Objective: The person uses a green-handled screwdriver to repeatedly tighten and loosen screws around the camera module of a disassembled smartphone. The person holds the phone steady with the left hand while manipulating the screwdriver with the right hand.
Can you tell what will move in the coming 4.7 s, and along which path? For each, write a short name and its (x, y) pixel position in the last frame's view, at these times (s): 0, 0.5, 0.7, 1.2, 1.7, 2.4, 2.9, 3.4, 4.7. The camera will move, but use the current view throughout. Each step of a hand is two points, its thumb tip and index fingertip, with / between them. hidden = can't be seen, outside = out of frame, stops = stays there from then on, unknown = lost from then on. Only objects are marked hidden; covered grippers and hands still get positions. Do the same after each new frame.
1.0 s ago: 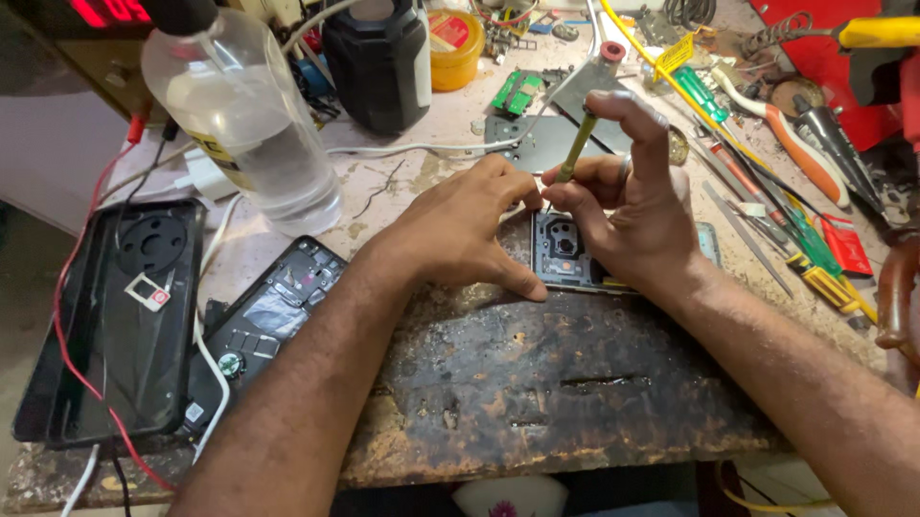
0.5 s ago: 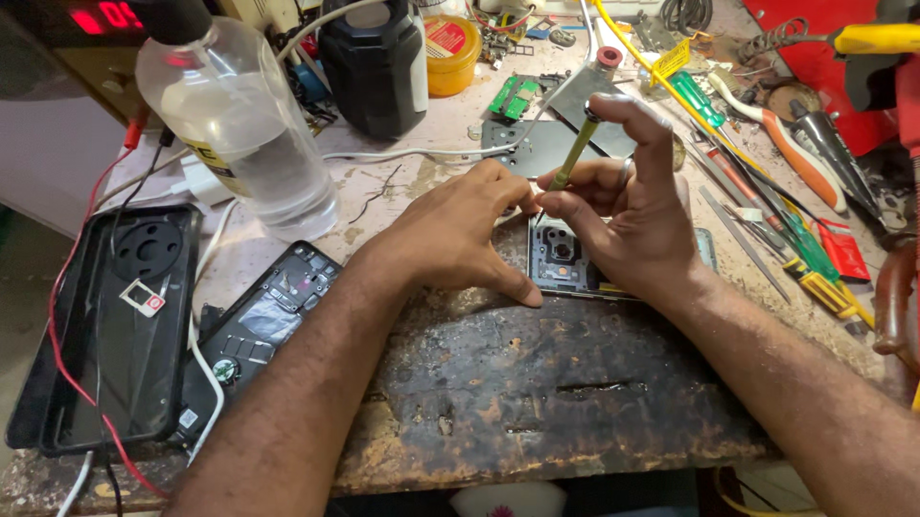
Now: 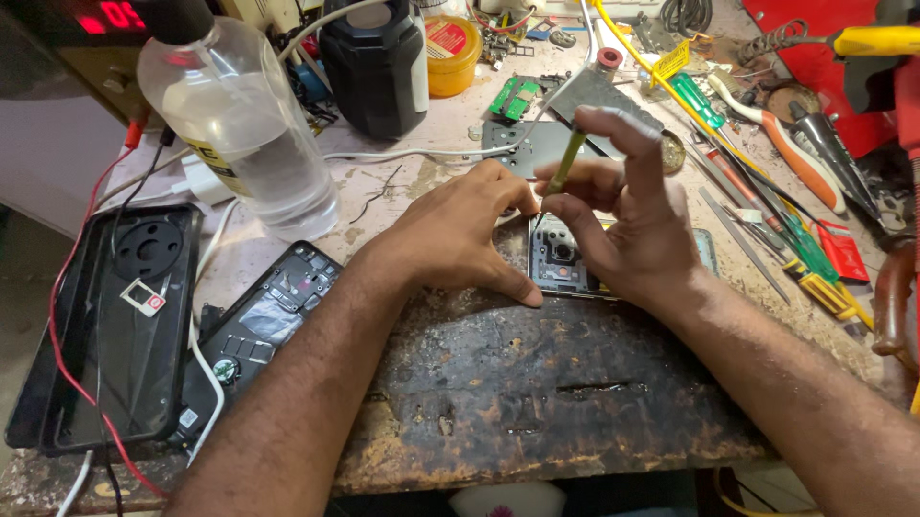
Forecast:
green-handled screwdriver: (565, 164) (566, 175) (561, 182) (728, 130) (741, 148) stops
opened smartphone with yellow-edged battery: (575, 260) (575, 260) (575, 260) (575, 260) (612, 228) (589, 209) (612, 263) (616, 266) (608, 268)
left hand: (536, 310)/(533, 212) (538, 305)/(534, 213) (537, 303)/(532, 208) (539, 319)/(547, 206) (536, 257)/(564, 153) (565, 183)/(563, 150) (600, 210)/(605, 206) (607, 216)/(616, 205) (613, 215)/(593, 116)
right hand: (543, 204)/(586, 121) (548, 208)/(588, 132) (545, 217)/(584, 149) (711, 170)/(738, 79) (666, 220)/(641, 199) (634, 204)/(594, 211) (654, 197)/(622, 207) (649, 211)/(625, 215) (654, 208)/(622, 213)

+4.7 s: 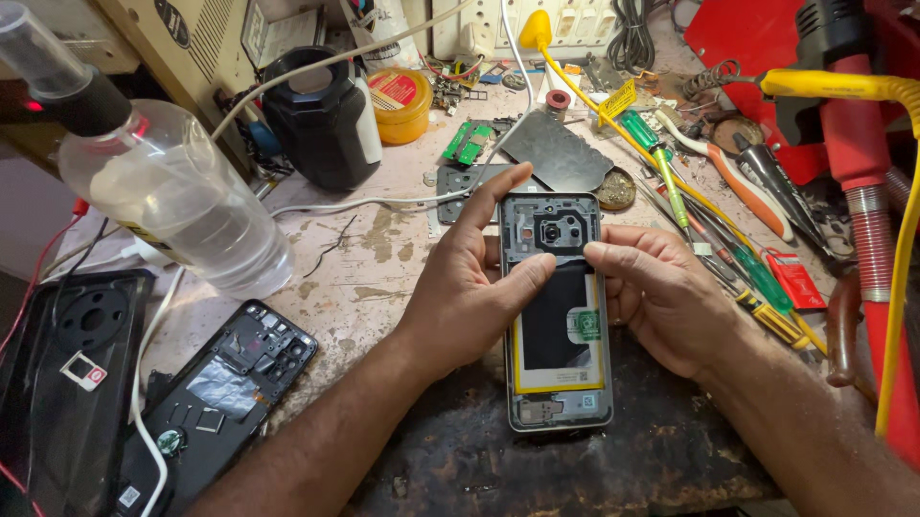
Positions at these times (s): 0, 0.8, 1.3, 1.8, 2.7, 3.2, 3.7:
opened smartphone with yellow-edged battery: (555, 312) (563, 241) (547, 233) (545, 204) (541, 199) (504, 221) (505, 222)
left hand: (549, 264)/(526, 165) (555, 275)/(555, 223) (543, 272)/(532, 221) (544, 275)/(526, 216) (541, 277)/(526, 200) (558, 240)/(540, 217) (553, 232)/(536, 217)
right hand: (595, 250)/(566, 255) (584, 258)/(572, 228) (583, 252)/(560, 231) (579, 252)/(557, 236) (602, 248)/(560, 230) (565, 275)/(536, 255) (558, 273)/(530, 250)

